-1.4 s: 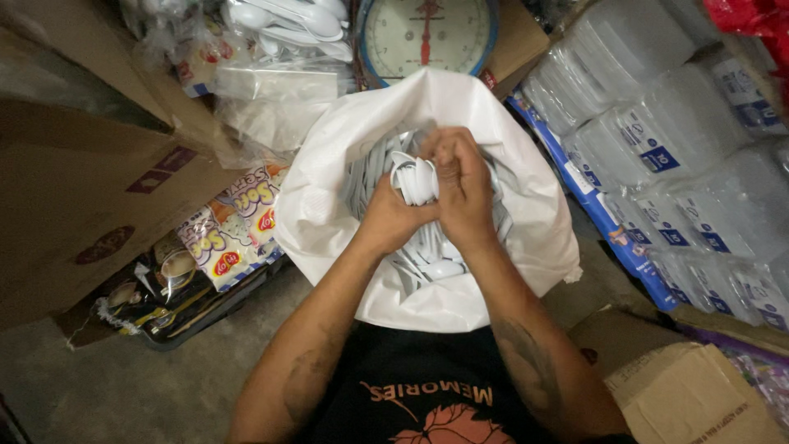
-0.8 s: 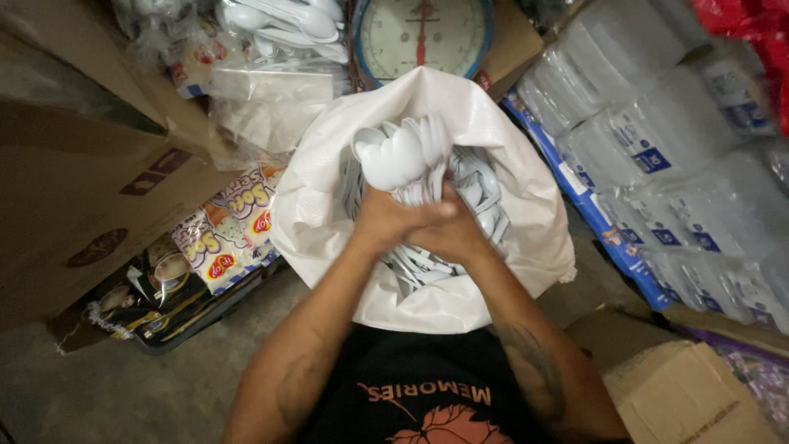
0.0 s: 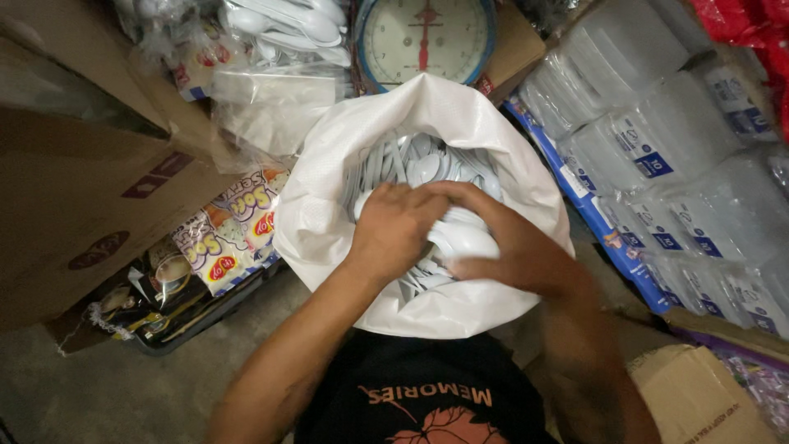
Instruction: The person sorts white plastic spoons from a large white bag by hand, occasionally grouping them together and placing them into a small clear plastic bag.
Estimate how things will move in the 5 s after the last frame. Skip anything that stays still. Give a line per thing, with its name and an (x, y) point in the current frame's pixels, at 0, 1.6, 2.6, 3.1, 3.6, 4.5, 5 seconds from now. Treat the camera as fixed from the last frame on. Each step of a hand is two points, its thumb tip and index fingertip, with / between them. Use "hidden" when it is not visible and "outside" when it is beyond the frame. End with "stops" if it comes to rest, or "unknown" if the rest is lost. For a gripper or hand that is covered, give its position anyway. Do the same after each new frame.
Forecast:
bunch of white plastic spoons: (454, 234) outside hidden hidden outside hidden hidden
left hand: (433, 230)/(441, 213) outside outside unknown
right hand: (457, 267)/(438, 195) (547, 38)/(573, 0) unknown

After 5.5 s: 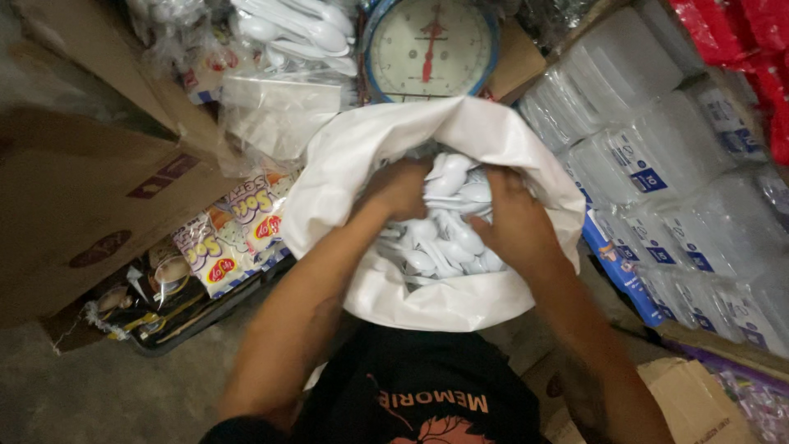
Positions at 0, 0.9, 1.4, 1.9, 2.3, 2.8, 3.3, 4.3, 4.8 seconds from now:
stack of white plastic spoons: hidden hidden (519, 198) (545, 182) (448, 192) (481, 197) (458, 206) (441, 194) (501, 229)
small handful of white plastic spoons: (444, 179) (428, 183) (434, 188) (419, 182) (411, 183) (422, 207) (426, 202) (413, 215) (376, 198)
left hand: (421, 212)/(432, 170) (421, 210)/(417, 175) (427, 210)/(422, 174) (423, 209)/(419, 168) (433, 208)/(427, 166) (438, 227)/(433, 192) (440, 224)/(436, 201) (435, 230)/(428, 200) (424, 179)/(426, 182)
right hand: (470, 217)/(490, 158) (534, 210)/(533, 201) (543, 181)/(534, 176) (510, 166)/(538, 153) (425, 190)/(444, 175) (470, 194)/(480, 170) (422, 217)/(438, 189) (425, 196)/(437, 169) (484, 199)/(494, 199)

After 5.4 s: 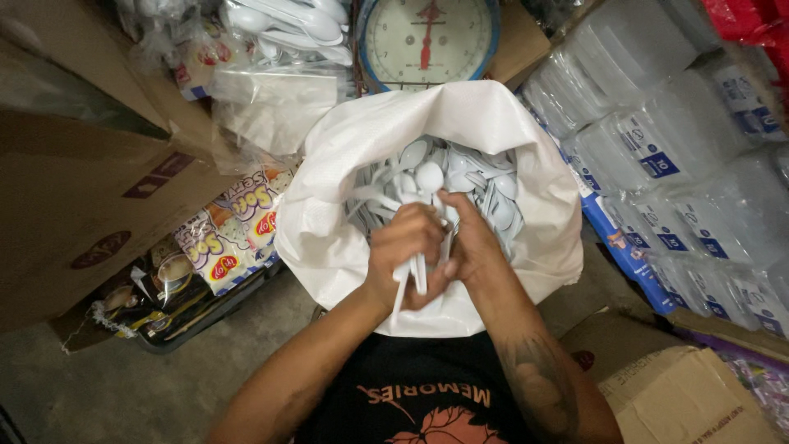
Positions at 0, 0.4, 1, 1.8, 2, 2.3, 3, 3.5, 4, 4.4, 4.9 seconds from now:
stack of white plastic spoons: (449, 222) (451, 223) (461, 223) (461, 213) (442, 229) (457, 213) (470, 213) (461, 215) (459, 208) (478, 201) (474, 204)
small handful of white plastic spoons: (411, 265) (428, 303) (415, 304) (429, 311) (418, 274) (433, 323) hidden hidden hidden hidden hidden
left hand: (458, 261)/(434, 265) (474, 324)/(443, 315) (459, 347)/(428, 331) (463, 360)/(439, 337) (463, 338)/(440, 312) (454, 372)/(445, 339) (422, 208)/(437, 179) (412, 167)/(410, 160) (433, 210)/(436, 183) (410, 161)/(406, 138) (451, 185)/(447, 172)
right hand: (446, 187)/(422, 198) (447, 187)/(451, 175) (452, 174)/(456, 169) (458, 175)/(454, 144) (421, 209)/(413, 186) (461, 174)/(447, 149) (469, 185)/(463, 158) (458, 184)/(471, 154) (434, 194)/(447, 164) (461, 187)/(475, 165) (455, 201)/(462, 166)

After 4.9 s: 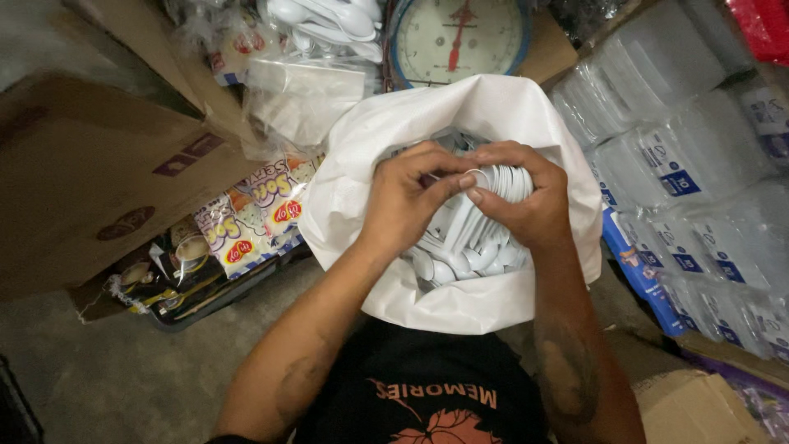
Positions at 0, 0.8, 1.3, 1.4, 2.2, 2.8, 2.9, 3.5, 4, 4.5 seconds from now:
stack of white plastic spoons: (488, 197) (512, 193) (589, 182) (593, 183) (474, 203) (486, 211) (498, 213) (508, 215) (503, 217) (497, 226)
a few white plastic spoons: hidden hidden (434, 190) (426, 169) (431, 183) (410, 166) (396, 210) (421, 190) (432, 203) hidden
left hand: (467, 177)/(463, 163) (430, 252)/(433, 244) (441, 208)/(437, 187) (432, 188)/(433, 174) (440, 184)/(433, 222) (432, 165)/(445, 188) (413, 193)/(432, 195) (367, 159)/(406, 181) (408, 173)/(450, 199) (470, 276)/(454, 207)
right hand: (469, 194)/(478, 159) (495, 177)/(504, 153) (567, 152)/(594, 127) (541, 157)/(563, 123) (477, 189)/(478, 145) (496, 194)/(515, 156) (515, 199)/(536, 163) (488, 231)/(533, 193) (475, 219)/(521, 192) (488, 219)/(500, 199)

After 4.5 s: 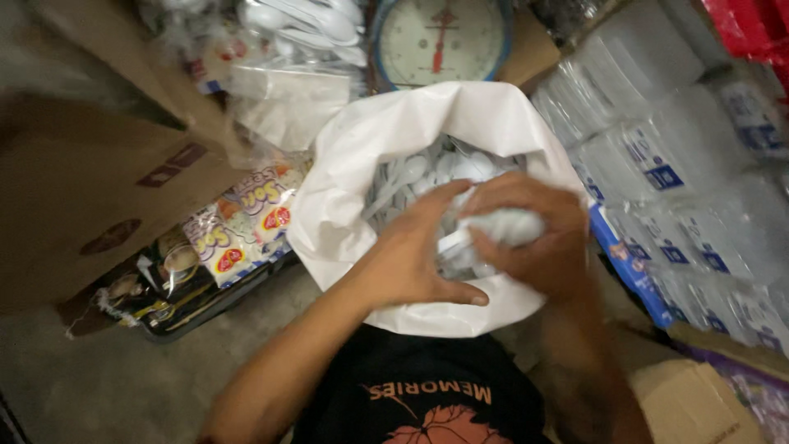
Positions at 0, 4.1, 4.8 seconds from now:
right hand: (485, 225)/(495, 205) (570, 33)/(565, 31) (454, 181)/(463, 163)

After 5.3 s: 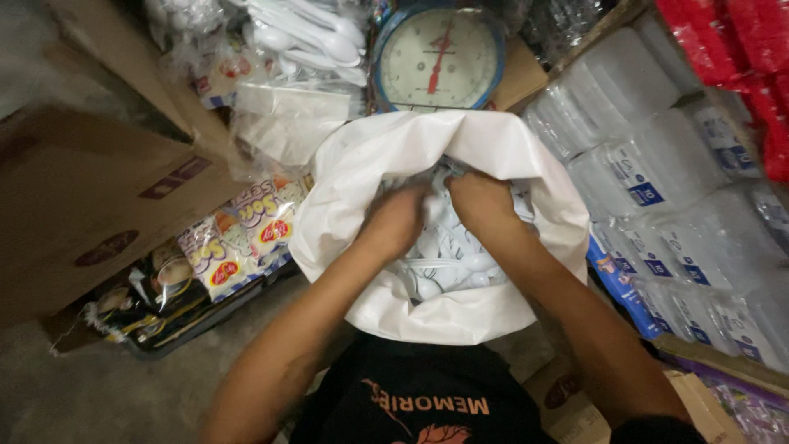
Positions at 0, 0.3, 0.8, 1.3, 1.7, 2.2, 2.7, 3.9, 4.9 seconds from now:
stack of white plastic spoons: (445, 189) (439, 187) (592, 203) (459, 201) (491, 207) (514, 197) (478, 213) (467, 215) (470, 243)
left hand: (427, 215)/(436, 200) (458, 267)/(458, 263) (435, 226)/(428, 212) (431, 226)/(440, 197) (443, 200)/(435, 200) (431, 236)/(445, 236) (442, 211)/(445, 198) (436, 207)/(428, 195) (436, 330)/(453, 312)
right hand: (455, 185)/(457, 186) (442, 199)/(440, 177) (584, 167)/(579, 161) (442, 190)/(449, 184) (507, 181)/(507, 169) (522, 167)/(532, 173) (446, 228)/(465, 200) (437, 228)/(458, 200) (454, 207)/(459, 194)

